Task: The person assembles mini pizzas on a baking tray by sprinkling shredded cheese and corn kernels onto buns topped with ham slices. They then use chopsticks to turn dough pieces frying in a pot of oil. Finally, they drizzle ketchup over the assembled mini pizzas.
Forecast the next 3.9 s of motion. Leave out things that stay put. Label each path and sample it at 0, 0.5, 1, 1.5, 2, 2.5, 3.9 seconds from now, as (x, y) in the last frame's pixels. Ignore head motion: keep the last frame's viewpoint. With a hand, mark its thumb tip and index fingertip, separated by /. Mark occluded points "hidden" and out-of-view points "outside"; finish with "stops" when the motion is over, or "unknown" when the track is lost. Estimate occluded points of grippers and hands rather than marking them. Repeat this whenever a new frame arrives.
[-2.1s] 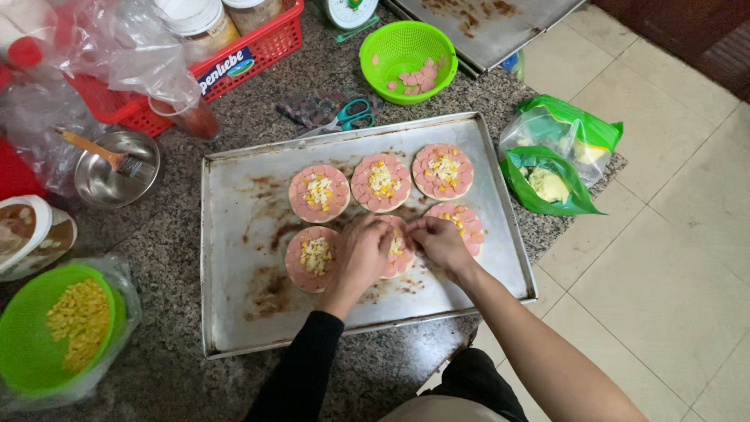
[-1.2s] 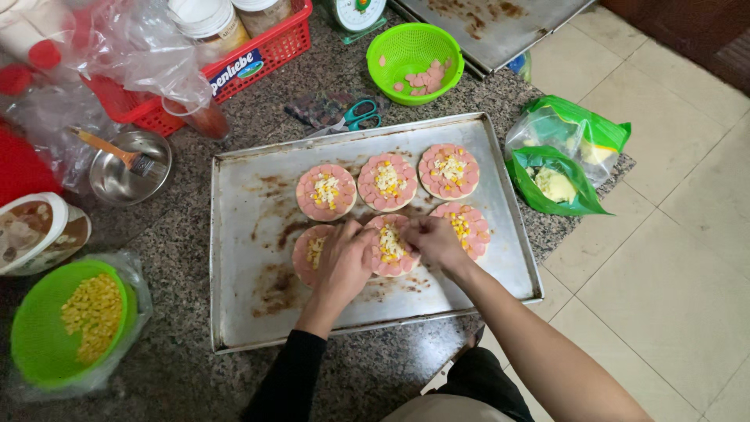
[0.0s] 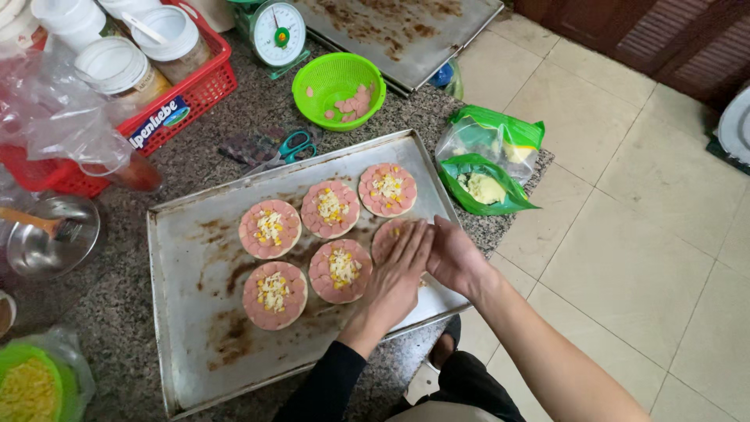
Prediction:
green mozzarella cheese bag: (487, 159) (496, 156) (508, 148) (506, 147) (510, 148) (513, 143) (493, 152)
left hand: (409, 271)/(424, 230) (435, 218)/(437, 197) (499, 194)/(489, 182) (477, 192)/(480, 188) (490, 187)/(487, 185) (474, 177)/(472, 174) (414, 255)/(403, 235)
right hand: (433, 216)/(403, 224) (524, 173)/(516, 176) (522, 188)/(511, 165) (510, 194)/(498, 169) (507, 186)/(501, 166) (504, 198)/(496, 170) (422, 232)/(415, 226)

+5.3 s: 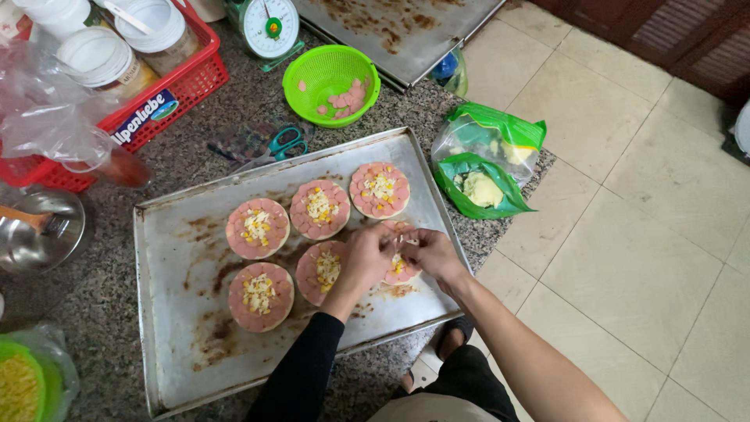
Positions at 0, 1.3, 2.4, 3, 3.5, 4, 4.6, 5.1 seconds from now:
green mozzarella cheese bag: (486, 161) (486, 161) (486, 161) (486, 161) (486, 161) (501, 151) (496, 155) (491, 155)
left hand: (392, 244)/(391, 237) (382, 239)/(380, 243) (407, 260)/(406, 255) (369, 245)/(376, 231) (401, 232)/(404, 213) (466, 180)/(468, 182) (455, 180)/(454, 183) (451, 189)/(453, 190)
right hand: (401, 251)/(399, 244) (412, 244)/(412, 248) (427, 239)/(422, 236) (428, 223)/(407, 228) (458, 201)/(446, 204) (506, 181)/(497, 178) (502, 192)/(491, 187) (499, 194)/(491, 187)

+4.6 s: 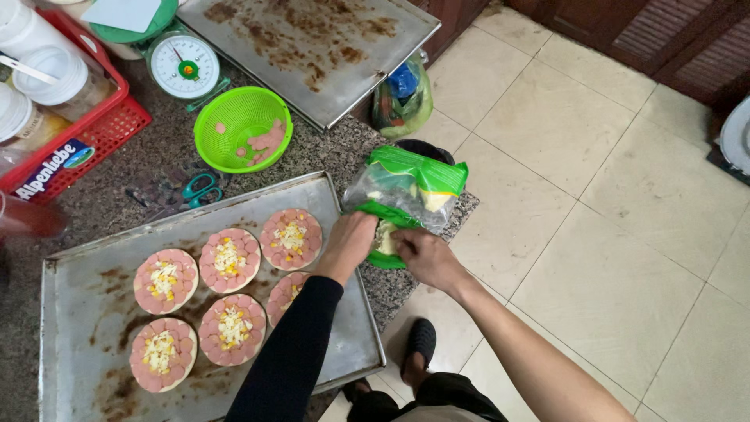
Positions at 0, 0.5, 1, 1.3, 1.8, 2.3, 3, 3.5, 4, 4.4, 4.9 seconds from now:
green mozzarella cheese bag: (404, 202) (400, 201) (401, 197) (401, 197) (401, 197) (401, 197) (401, 197) (401, 197) (409, 192) (419, 177) (463, 108)
left hand: (368, 226)/(369, 229) (362, 237)/(365, 238) (342, 252)/(343, 245) (292, 287)/(297, 275) (284, 307)/(284, 297) (275, 318)/(281, 296) (296, 308)/(306, 278) (304, 327)/(318, 284) (343, 231)/(354, 199) (369, 204)/(367, 202) (414, 82)/(404, 70)
right hand: (399, 246)/(393, 238) (400, 246)/(396, 237) (356, 243)/(348, 249) (311, 277)/(310, 279) (316, 283)/(315, 276) (317, 281)/(318, 279) (337, 261)/(312, 276) (324, 277)/(304, 278) (435, 226)/(445, 220) (468, 222)/(469, 212) (551, 64)/(551, 57)

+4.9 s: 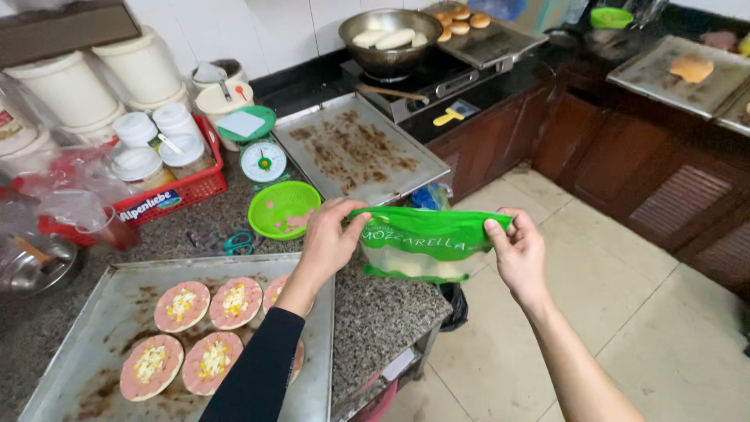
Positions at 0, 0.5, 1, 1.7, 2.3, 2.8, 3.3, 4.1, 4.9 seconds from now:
green mozzarella cheese bag: (424, 243) (436, 275) (418, 262) outside outside hidden hidden hidden hidden
left hand: (365, 216)/(362, 207) (441, 231)/(432, 225) (404, 239)/(397, 234) outside outside (309, 373)/(296, 320) (527, 221)/(519, 222) (554, 59)/(549, 48) (445, 58)/(436, 42)
right hand: (488, 224)/(491, 218) (450, 224)/(451, 217) (443, 210)/(445, 204) outside (86, 405)/(109, 419) (324, 299)/(298, 303) (692, 220)/(682, 219) (637, 25)/(627, 28) outside

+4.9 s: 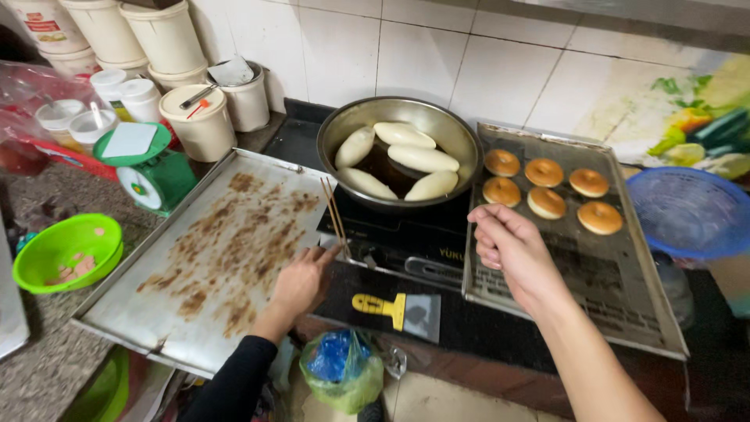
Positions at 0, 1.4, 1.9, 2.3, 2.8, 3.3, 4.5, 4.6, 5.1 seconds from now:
wooden chopstick: (333, 217) (438, 138) (381, 138) (395, 132) (414, 134) (418, 132) (424, 148) stops
wooden chopstick: (339, 216) (441, 141) (519, 151) (485, 160) (498, 160) (496, 161) (488, 167) (488, 168) (497, 169)
oval dough piece: (431, 186) (431, 186) (431, 186) (431, 186) (438, 184) (438, 181) (433, 169) stops
left hand: (329, 277)/(338, 246) (483, 125)/(483, 102) (392, 46)/(385, 67) (396, 40)/(391, 62) (412, 45)/(405, 66) (421, 43)/(413, 65) (440, 68)/(424, 85) stops
right hand: (481, 217)/(474, 223) (477, 120)/(476, 110) (518, 102)/(516, 105) (480, 107)/(481, 111) (485, 102)/(486, 107) (484, 102)/(486, 107) (476, 103)/(479, 104) (476, 106)/(479, 107) (487, 108)/(491, 109)

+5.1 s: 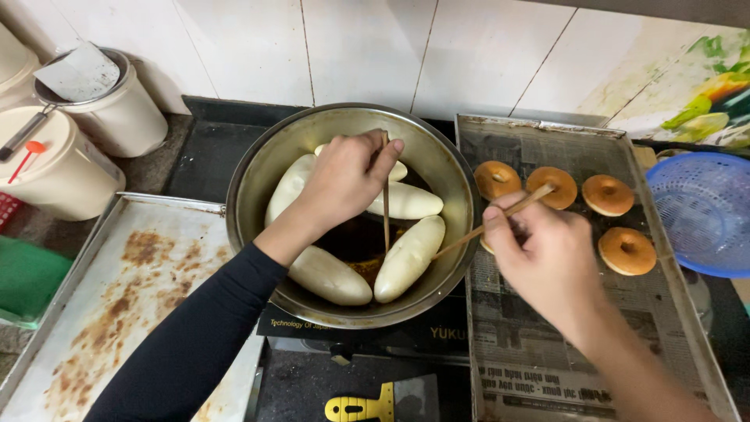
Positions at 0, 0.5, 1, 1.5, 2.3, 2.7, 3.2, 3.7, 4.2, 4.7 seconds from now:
wooden chopstick: (386, 193) (390, 191) (395, 197) (416, 222) (378, 198) (307, 162) (270, 158) (301, 187) (356, 251) (437, 322)
wooden chopstick: (492, 223) (481, 226) (488, 235) (495, 248) (511, 238) (482, 217) (471, 189) (465, 197) (535, 283) (435, 337)
left hand: (400, 143)/(379, 167) (403, 141)/(376, 165) (404, 150)/(374, 176) (420, 182)/(392, 206) (367, 154)/(364, 174) (281, 124)/(287, 144) (255, 152)/(258, 148) (293, 200)/(298, 182) (332, 313)/(329, 280) outside/(397, 383)
right hand: (492, 211)/(497, 207) (481, 217)/(483, 210) (491, 225)/(494, 220) (501, 232)/(505, 235) (512, 229)/(518, 229) (488, 213)/(486, 209) (478, 188)/(472, 181) (479, 199)/(469, 185) (513, 283)/(491, 249) outside/(442, 378)

